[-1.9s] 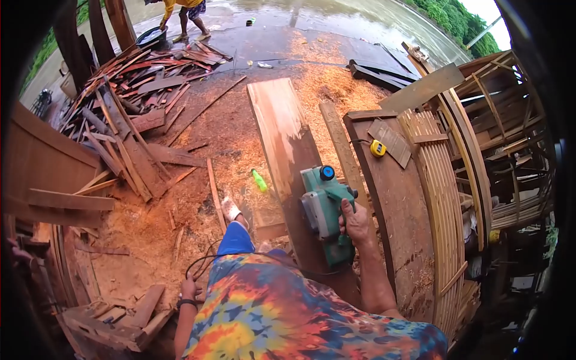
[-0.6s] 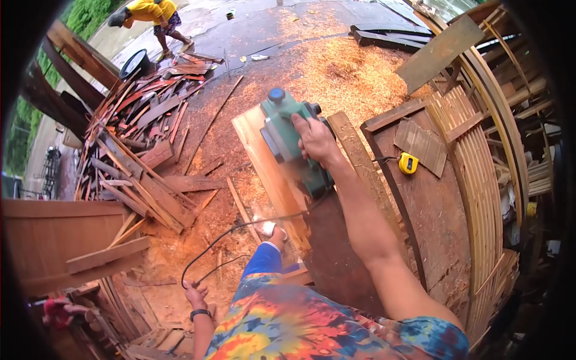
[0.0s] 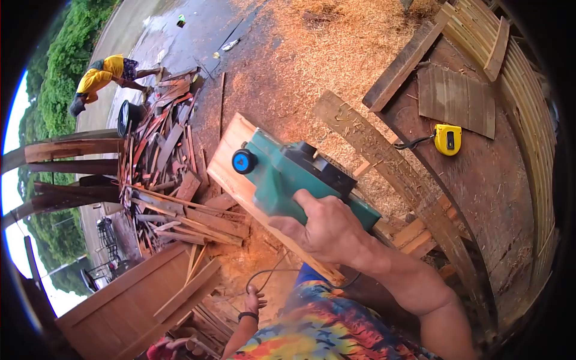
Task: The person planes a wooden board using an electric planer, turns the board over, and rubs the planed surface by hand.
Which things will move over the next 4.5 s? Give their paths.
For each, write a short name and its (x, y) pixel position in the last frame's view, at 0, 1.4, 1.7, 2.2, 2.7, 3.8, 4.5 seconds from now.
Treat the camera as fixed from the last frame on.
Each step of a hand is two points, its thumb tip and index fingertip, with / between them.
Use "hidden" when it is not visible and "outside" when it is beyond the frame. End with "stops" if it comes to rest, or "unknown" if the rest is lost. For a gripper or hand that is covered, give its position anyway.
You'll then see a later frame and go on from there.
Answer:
green electric planer: (301, 184) (323, 190) (265, 138) (333, 205) (387, 265) (321, 202) (320, 189)
black power cord: (275, 270) hidden (252, 267) (237, 273) (274, 272) (251, 254) hidden
left hand: (250, 285)/(258, 289) (253, 270)/(260, 277) (254, 271)/(260, 276) (244, 281)/(251, 287) (257, 277)/(261, 280) (251, 283)/(258, 288) (260, 276)/(263, 279)
right hand: (274, 221)/(301, 206) (294, 242)/(321, 229) (204, 148)/(229, 153) (299, 242)/(319, 233) (382, 325)/(396, 297) (296, 245)/(318, 231) (289, 240)/(314, 224)

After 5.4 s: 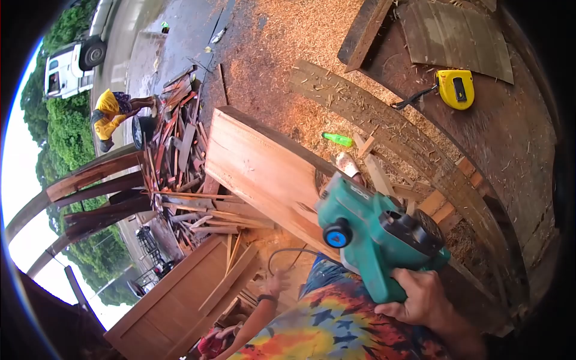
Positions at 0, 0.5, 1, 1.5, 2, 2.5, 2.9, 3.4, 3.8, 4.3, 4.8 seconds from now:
green electric planer: (378, 236) (328, 193) (207, 117) (388, 240) (331, 201) (214, 127) (221, 172) (367, 321) (406, 329) (395, 341) (398, 336)
black power cord: (290, 249) (297, 262) (319, 263) (312, 265) (298, 262) (306, 256) (345, 228) (330, 227) (350, 260) (352, 252) (353, 325)
left hand: (277, 269)/(285, 271) (284, 262)/(290, 262) (281, 265)/(289, 265) (278, 273)/(285, 274) (283, 263)/(288, 261) (283, 260)/(291, 261) (276, 270)/(286, 268) (311, 290)/(319, 286) (319, 309)/(329, 304) (359, 294)/(359, 290) (351, 350)/(358, 342)
right hand: (371, 310)/(393, 277) (306, 265)/(342, 240) (155, 146)/(187, 142) (388, 316)/(407, 281) (315, 279)/(345, 246) (163, 157)/(195, 150) (196, 181)/(201, 154) (379, 329)/(387, 322) (412, 330)/(418, 328) (407, 339)/(412, 332) (409, 335)/(414, 326)

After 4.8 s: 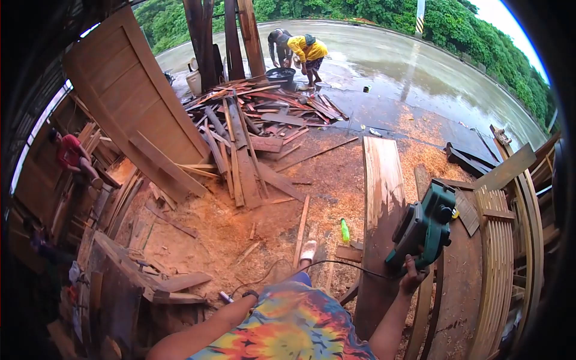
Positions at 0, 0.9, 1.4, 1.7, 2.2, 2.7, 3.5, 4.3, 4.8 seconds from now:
green electric planer: (423, 228) (410, 245) (386, 252) (385, 215) (379, 147) (380, 167) (374, 199) (377, 151) (377, 200)
black power cord: (328, 261) (320, 290) (304, 288) (309, 275) (331, 207) (328, 238) (316, 268) (314, 215) (314, 266)
left hand: (262, 300)/(269, 303) (258, 282)/(253, 286) (261, 278)/(256, 283) (267, 264)/(266, 272) (281, 227)/(281, 235) (259, 235)/(259, 244) (261, 265)/(262, 274) (271, 243)/(267, 249) (276, 300)/(272, 296)
right hand: (410, 256)/(417, 247) (411, 246)/(416, 244) (390, 255)/(393, 254) (390, 219)/(392, 221) (382, 137)/(385, 140) (393, 146)/(390, 159) (392, 184)/(387, 199) (386, 129)/(382, 136) (385, 188)/(386, 189)

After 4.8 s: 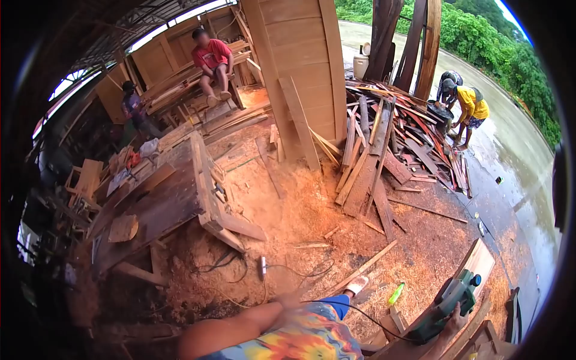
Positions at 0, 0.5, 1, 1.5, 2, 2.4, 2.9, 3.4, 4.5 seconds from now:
green electric planer: (447, 306) (419, 336) (403, 358) (451, 312) (487, 253) (471, 282) (421, 335) (478, 253) (464, 280)
black power cord: (356, 309) (339, 317) (328, 329) (358, 328) (421, 275) (395, 292) (343, 314) (406, 274) (366, 319)
left hand: (302, 308)/(303, 302) (293, 307)/(290, 307) (297, 299)/(292, 300) (321, 286)/(316, 289) (366, 265)/(359, 267) (346, 261)/(340, 263) (331, 267)/(325, 268) (351, 264)/(345, 267) (345, 266)/(339, 266)
right hand: (460, 302)/(460, 303) (439, 341)/(431, 340) outside (471, 314)/(456, 317) (507, 241)/(497, 250) (490, 280)/(479, 283) (429, 353)/(417, 351) (498, 241)/(488, 249) (483, 279)/(471, 284)

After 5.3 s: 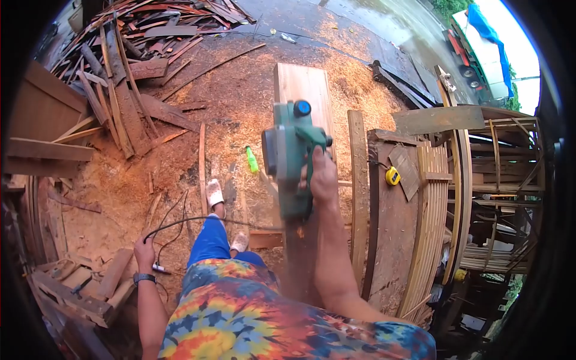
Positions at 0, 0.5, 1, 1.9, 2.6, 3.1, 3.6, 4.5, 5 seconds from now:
green electric planer: (293, 157) (289, 113) (289, 90) (288, 130) (290, 148) (296, 248) (286, 117) (298, 227) (290, 109)
black power cord: (212, 217) (241, 217) (212, 173) (215, 206) (214, 206) (224, 255) (246, 214) (210, 261) (221, 178)
left hand: (150, 237)/(150, 240) (166, 237)/(164, 240) (147, 232)/(148, 237) (143, 233)/(147, 236) (145, 232)/(150, 236) (169, 246)/(172, 250) (167, 219)/(171, 222) (143, 227)/(151, 233) (155, 215)/(161, 218)
right hand: (319, 146)/(305, 157) (313, 91)/(302, 106) (307, 62)/(296, 78) (305, 109)/(296, 125) (317, 122)/(304, 134) (323, 271)/(310, 263) (313, 94)/(301, 111) (322, 247)/(308, 243) (311, 83)/(300, 100)

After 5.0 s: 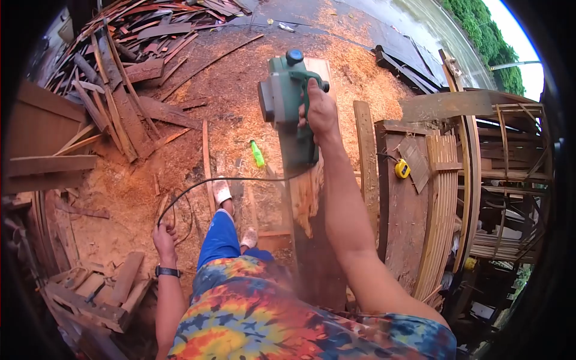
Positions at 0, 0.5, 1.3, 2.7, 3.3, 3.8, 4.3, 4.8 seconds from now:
green electric planer: (291, 106) (294, 117) (300, 174) (293, 170) (285, 62) (338, 213) (366, 308) (365, 312)
black power cord: (225, 178) (212, 182) (238, 238) (236, 212) (203, 147) (220, 216) (248, 258) (258, 255)
left hand: (161, 221)/(167, 224) (142, 221)/(148, 222) (168, 225)/(176, 229) (172, 227)/(179, 230) (151, 205)/(159, 208) (150, 218)/(158, 219) (186, 224)/(190, 224) (193, 226)/(195, 226)
right hand: (312, 77)/(301, 96) (311, 90)/(301, 107) (322, 171)/(310, 181) (328, 161)/(311, 170) (286, 48)/(290, 51) (330, 245)/(344, 222) (368, 311)/(372, 308) (371, 308)/(368, 311)

